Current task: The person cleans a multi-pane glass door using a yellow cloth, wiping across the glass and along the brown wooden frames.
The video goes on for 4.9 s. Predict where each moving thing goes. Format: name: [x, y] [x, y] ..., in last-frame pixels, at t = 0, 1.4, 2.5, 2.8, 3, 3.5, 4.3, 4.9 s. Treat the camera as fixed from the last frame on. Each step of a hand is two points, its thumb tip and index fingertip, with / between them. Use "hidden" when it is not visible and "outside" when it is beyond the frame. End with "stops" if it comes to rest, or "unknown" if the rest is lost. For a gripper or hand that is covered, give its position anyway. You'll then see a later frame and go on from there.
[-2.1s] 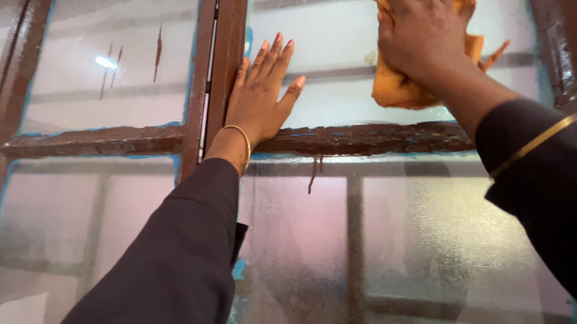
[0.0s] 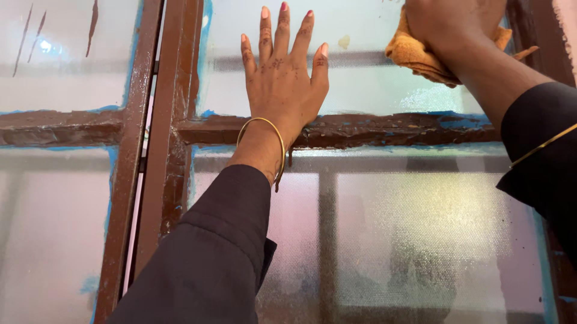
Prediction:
yellow cloth: [446, 38] [520, 86] [547, 158] [549, 168] [552, 182] [559, 184] [533, 239] [430, 230]
left hand: [324, 50]/[313, 11] [322, 76]/[311, 33] [306, 132]/[300, 85] [303, 148]/[287, 97] [299, 146]/[254, 102] [286, 181]/[250, 127] [262, 210]/[254, 157] [268, 212]/[256, 158]
right hand: [416, 1]/[418, 10] [476, 61]/[490, 14] [499, 147]/[509, 89] [497, 160]/[511, 102] [501, 171]/[516, 113] [507, 175]/[518, 127] [464, 186]/[483, 173] [375, 205]/[390, 163]

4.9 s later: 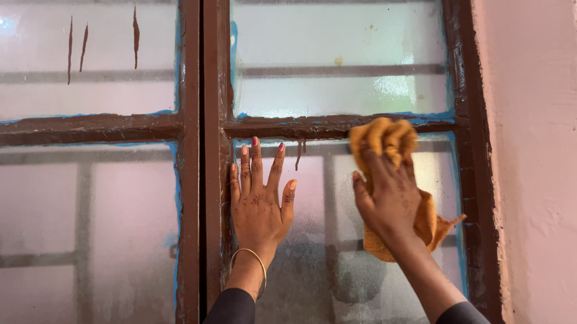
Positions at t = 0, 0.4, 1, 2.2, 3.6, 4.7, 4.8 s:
yellow cloth: [395, 187] [343, 189] [352, 188] [454, 196] [283, 184] [317, 224] [343, 215]
left hand: [295, 182]/[283, 146] [294, 182]/[282, 145] [288, 181]/[269, 145] [255, 182]/[239, 142] [221, 191]/[212, 149] [241, 217]/[213, 173] [238, 218]/[214, 179]
right hand: [361, 174]/[371, 146] [316, 195]/[304, 155] [322, 212]/[301, 185] [417, 180]/[433, 149] [257, 182]/[254, 157] [290, 238]/[274, 207] [313, 235]/[300, 200]

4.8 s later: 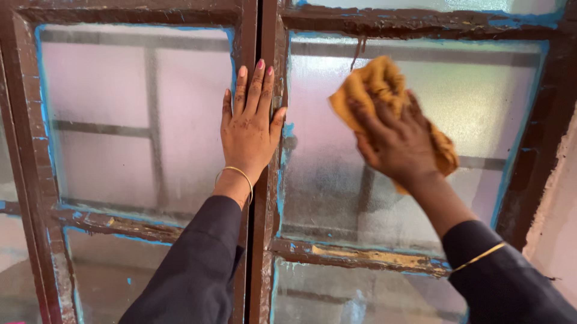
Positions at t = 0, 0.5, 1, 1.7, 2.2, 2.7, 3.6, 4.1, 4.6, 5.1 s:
yellow cloth: [392, 121] [510, 153] [453, 165] [318, 145] [365, 159] [479, 171] [383, 193] [322, 189] [312, 205] [308, 230]
left hand: [290, 112]/[272, 71] [273, 133]/[266, 99] [274, 147]/[268, 114] [267, 149]/[267, 115] [283, 153]/[269, 115] [271, 166]/[270, 135] [273, 195]/[264, 165] [265, 199]/[265, 169] [263, 227]/[261, 199] [265, 244]/[258, 217]
right hand: [357, 139]/[351, 103] [470, 147]/[488, 115] [424, 141]/[460, 126] [293, 146]/[294, 117] [337, 172]/[330, 141] [449, 176]/[456, 150] [354, 182]/[369, 159] [300, 202]/[295, 175] [295, 220]/[281, 199] [295, 250]/[278, 230]

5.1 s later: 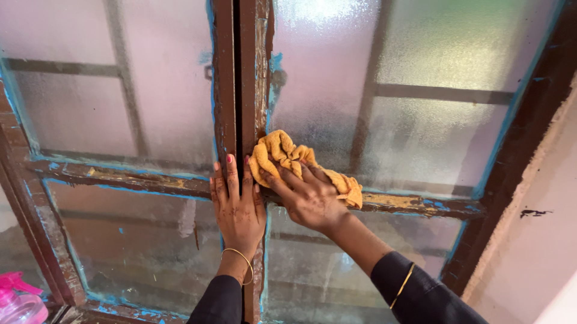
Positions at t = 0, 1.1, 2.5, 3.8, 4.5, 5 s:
yellow cloth: [299, 169] [372, 217] [386, 243] [292, 234] [298, 266] [372, 230]
left hand: [255, 184]/[247, 157] [294, 221]/[296, 195] [285, 230]/[284, 204] [257, 251]/[243, 228] [256, 276]/[245, 251] [271, 268]/[264, 247]
right hand: [287, 190]/[269, 170] [354, 224]/[349, 206] [362, 235]/[374, 218] [279, 238]/[262, 221] [289, 281]/[263, 275] [354, 241]/[348, 220]

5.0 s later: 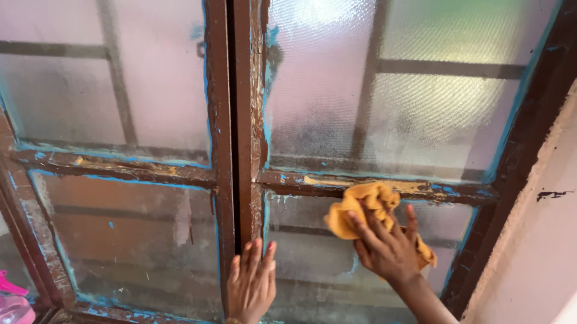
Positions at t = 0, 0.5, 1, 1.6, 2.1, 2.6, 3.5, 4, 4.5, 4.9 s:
yellow cloth: [377, 221] [454, 243] [455, 277] [432, 304] [370, 234] [438, 239] [440, 271] [420, 235] [368, 200] [325, 160]
left hand: [270, 266]/[262, 243] [340, 257]/[350, 233] [339, 256]/[349, 232] [338, 256]/[350, 233] [334, 256]/[341, 232] [338, 256]/[348, 232] [337, 257]/[348, 233] [337, 258]/[346, 234] [314, 223]/[309, 194] [276, 153]/[274, 117]
right hand: [358, 233]/[350, 209] [422, 236]/[453, 218] [439, 262]/[472, 256] [418, 281]/[450, 280] [345, 236]/[355, 215] [410, 233]/[434, 216] [420, 265]/[445, 248] [391, 224]/[413, 203] [344, 205]/[346, 176] [296, 171]/[280, 142]

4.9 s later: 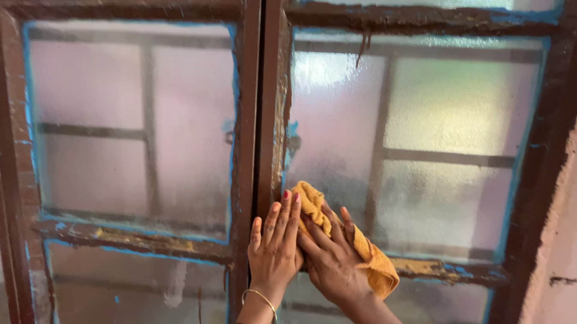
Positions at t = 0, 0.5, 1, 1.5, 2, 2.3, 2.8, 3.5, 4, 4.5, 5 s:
yellow cloth: [341, 238] [350, 203] [349, 94] [346, 71] [440, 75] [507, 80] [533, 102] [520, 152] [403, 116] [339, 123] [489, 133]
left hand: [292, 227]/[293, 196] [289, 213]/[292, 163] [292, 105]/[299, 48] [277, 93]/[289, 44] [279, 94]/[290, 47] [282, 95]/[290, 51] [282, 106]/[285, 63] [280, 122]/[285, 82] [281, 123]/[290, 96] [276, 127]/[283, 92] [276, 144]/[285, 116]
right hand: [312, 248]/[298, 220] [303, 220]/[290, 201] [299, 116]/[293, 76] [305, 76]/[304, 38] [395, 88]/[405, 45] [465, 85]/[483, 51] [500, 90]/[526, 66] [492, 136]/[507, 114] [383, 103]/[391, 69] [312, 129]/[301, 100] [453, 122]/[466, 90]

